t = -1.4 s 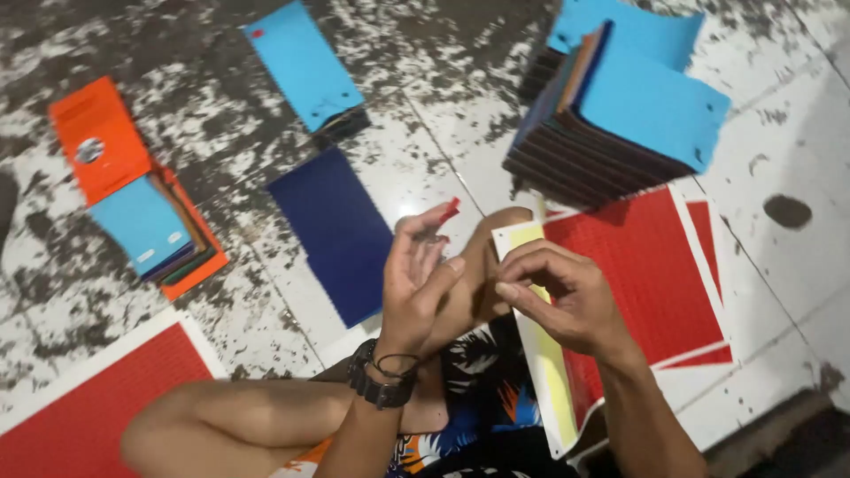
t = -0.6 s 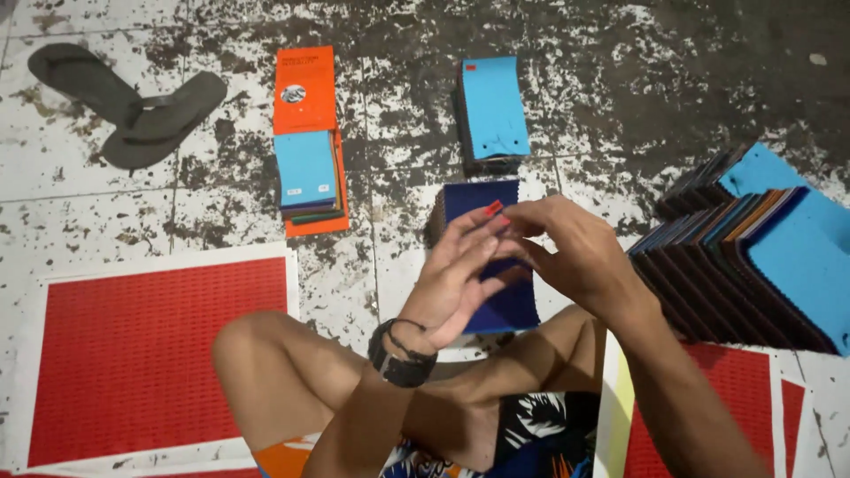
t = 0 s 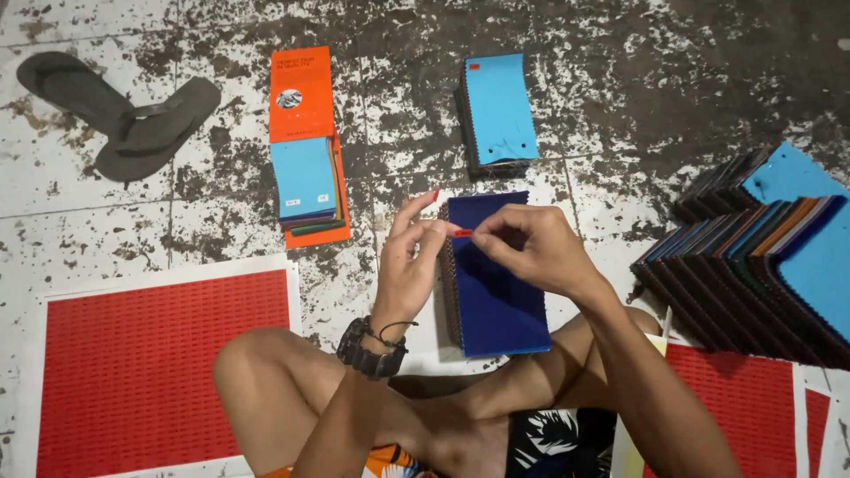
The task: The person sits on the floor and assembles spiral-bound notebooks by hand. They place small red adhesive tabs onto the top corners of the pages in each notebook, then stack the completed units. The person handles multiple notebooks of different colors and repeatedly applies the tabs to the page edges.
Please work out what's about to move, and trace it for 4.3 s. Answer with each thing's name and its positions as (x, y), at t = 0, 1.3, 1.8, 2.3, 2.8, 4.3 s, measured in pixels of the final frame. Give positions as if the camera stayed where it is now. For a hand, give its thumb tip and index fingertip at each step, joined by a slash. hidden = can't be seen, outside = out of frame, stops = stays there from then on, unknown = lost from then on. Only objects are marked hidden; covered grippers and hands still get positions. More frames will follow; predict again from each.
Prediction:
small red adhesive tab: (461, 234) (458, 205) (461, 204) (457, 204) hidden hidden
small red adhesive tab: hidden hidden hidden hidden (432, 207) (461, 207)
left hand: (441, 220)/(462, 231) (436, 230)/(448, 214) (441, 230)/(456, 212) (420, 226)/(433, 186) (405, 212)/(404, 182) (409, 219)/(438, 208)
right hand: (477, 240)/(475, 237) (469, 211)/(468, 213) (470, 216)/(482, 214) (486, 199)/(486, 206) (487, 211)/(491, 221) (474, 211)/(472, 211)

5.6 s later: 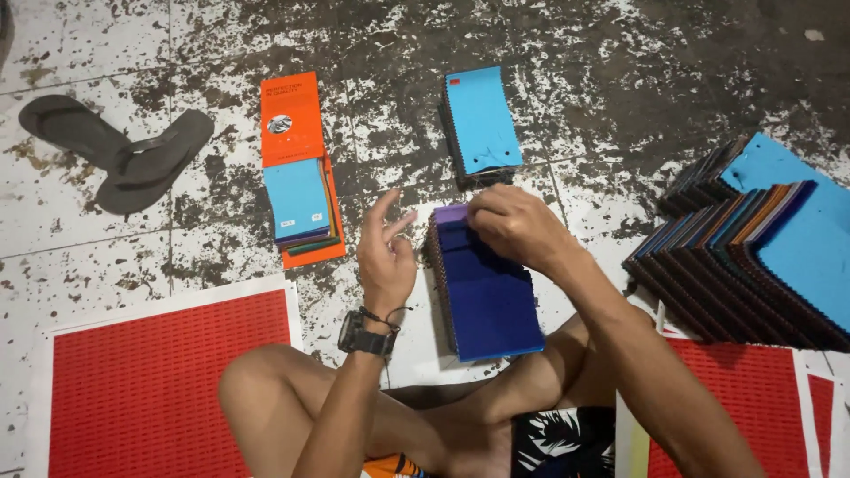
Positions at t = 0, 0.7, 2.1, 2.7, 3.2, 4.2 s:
small red adhesive tab: (413, 212) (448, 223) (448, 214) (447, 215) (449, 212) hidden
left hand: (393, 245)/(394, 189) (419, 235)/(422, 191) (397, 229)/(400, 205) (409, 233)/(439, 220) (409, 232)/(439, 218) (408, 224)/(401, 184)
right hand: (466, 216)/(479, 229) (461, 226)/(455, 220) (457, 219)/(456, 219) (455, 219)/(457, 219) (463, 213)/(466, 209) (457, 228)/(454, 226)

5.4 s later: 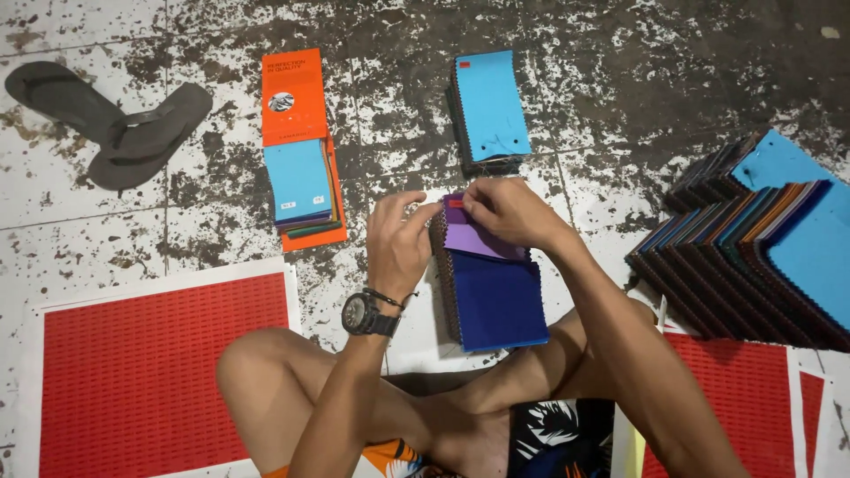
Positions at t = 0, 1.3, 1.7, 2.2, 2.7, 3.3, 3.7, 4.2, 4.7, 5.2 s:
left hand: (412, 221)/(437, 209) (434, 198)/(429, 159) (458, 204)/(450, 158) (457, 214)/(454, 163) (450, 202)/(452, 168) (446, 215)/(435, 199) (444, 221)/(452, 209) (438, 215)/(443, 199) (425, 213)/(431, 197) (425, 211)/(444, 196)
right hand: (466, 208)/(468, 211) (468, 233)/(460, 221) (466, 219)/(461, 215) (463, 225)/(461, 221) (466, 224)/(465, 227) (465, 207)/(465, 210) (461, 207)/(465, 208) (484, 192)/(493, 197) (490, 263)/(471, 211) (499, 217)/(470, 190)

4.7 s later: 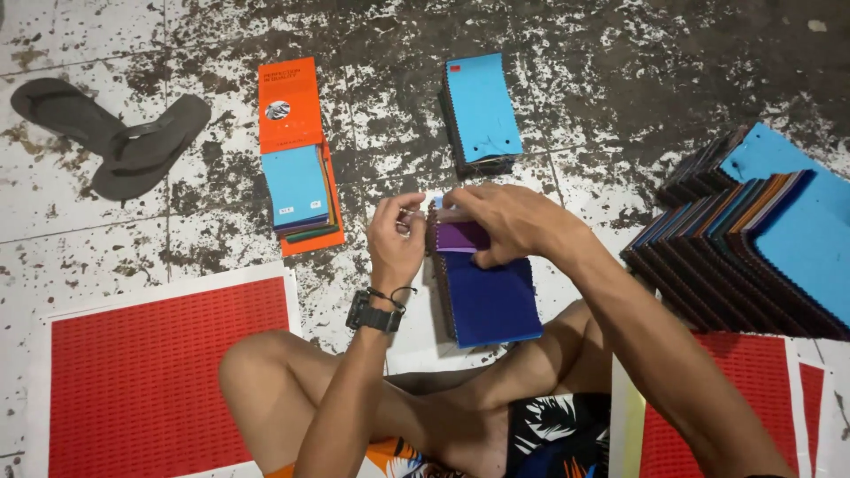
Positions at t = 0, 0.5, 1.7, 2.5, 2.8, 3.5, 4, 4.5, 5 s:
left hand: (418, 214)/(423, 198) (417, 212)/(435, 196) (571, 318)/(579, 324) (652, 409)/(671, 374) (642, 420)/(671, 374) (679, 434)/(688, 427) (645, 415)/(668, 373) (646, 414)/(664, 373) (682, 427)/(698, 369)
right hand: (482, 261)/(462, 210) (489, 216)/(459, 190) (676, 383)/(673, 364) (641, 397)/(655, 389) (663, 399)/(675, 396) (684, 445)/(683, 397) (634, 404)/(645, 394) (648, 403)/(662, 397) (697, 419)/(702, 398)

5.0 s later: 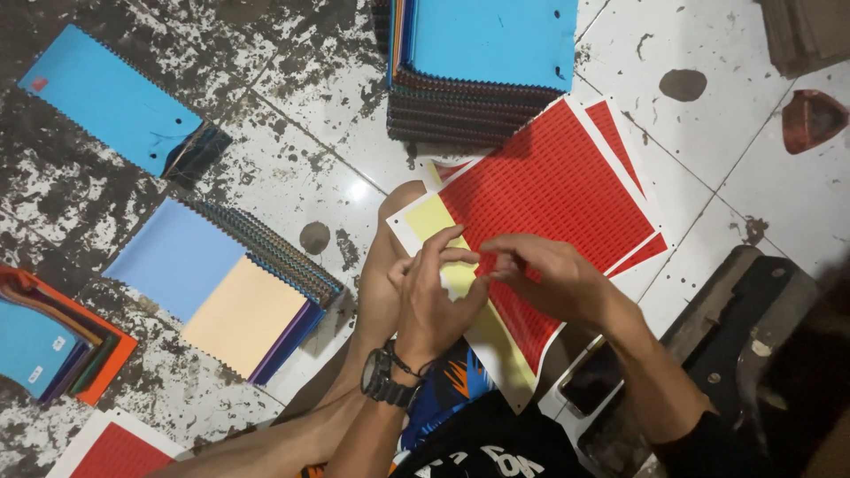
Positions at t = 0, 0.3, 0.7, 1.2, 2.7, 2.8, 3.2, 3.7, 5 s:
left hand: (486, 284)/(464, 227) (480, 278)/(461, 226) (477, 287)/(454, 234) (483, 292)/(460, 240) (479, 303)/(470, 241) (475, 306)/(469, 239) (477, 285)/(466, 244) (476, 277)/(443, 229) (475, 314)/(472, 243)
right hand: (488, 271)/(482, 250) (502, 273)/(493, 236) (469, 282)/(477, 263) (477, 274)/(483, 264) (468, 287)/(477, 271) (474, 288)/(481, 275) (480, 285)/(483, 267) (494, 275)/(487, 244) (475, 288)/(486, 277)

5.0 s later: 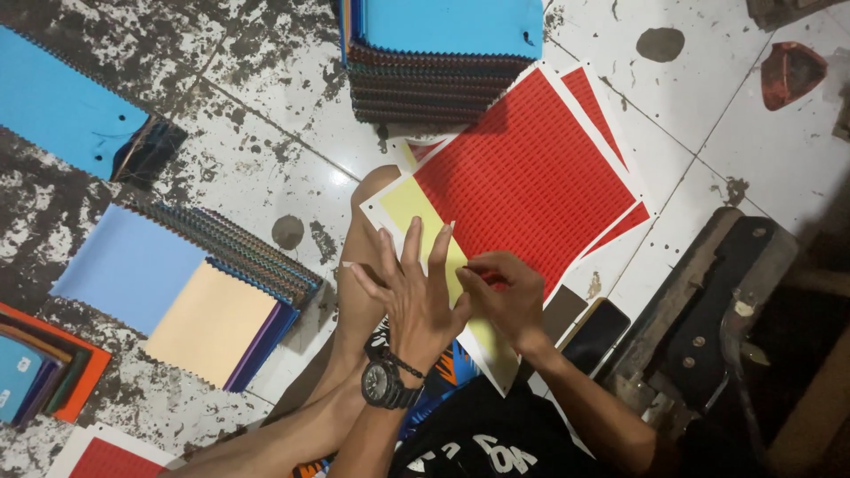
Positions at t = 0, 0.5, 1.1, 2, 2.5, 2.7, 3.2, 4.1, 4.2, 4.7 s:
navy-topped swatch notebook: (187, 292) (187, 292) (187, 292) (187, 292) (187, 292) (187, 292) (187, 292) (187, 292) (187, 292) (177, 319)
small red adhesive tab: hidden hidden hidden hidden (21, 337) (51, 319) (65, 297) (83, 283) (73, 289) (64, 298)
left hand: (458, 299)/(449, 227) (450, 280)/(416, 231) (172, 356)/(137, 301) (71, 365)/(36, 322) (7, 356)/(38, 325) (13, 343)/(56, 317) (42, 342)/(34, 316) (97, 319)/(91, 293) (96, 320)/(87, 293) (70, 336)/(53, 303)
right hand: (457, 273)/(467, 260) (469, 279)/(468, 261) (198, 364)/(187, 351) (99, 362)/(9, 385) (78, 294)/(58, 295) (81, 299)/(72, 295) (86, 291)/(87, 290) (112, 278)/(115, 273) (120, 265)/(126, 253) (92, 272)/(88, 276)

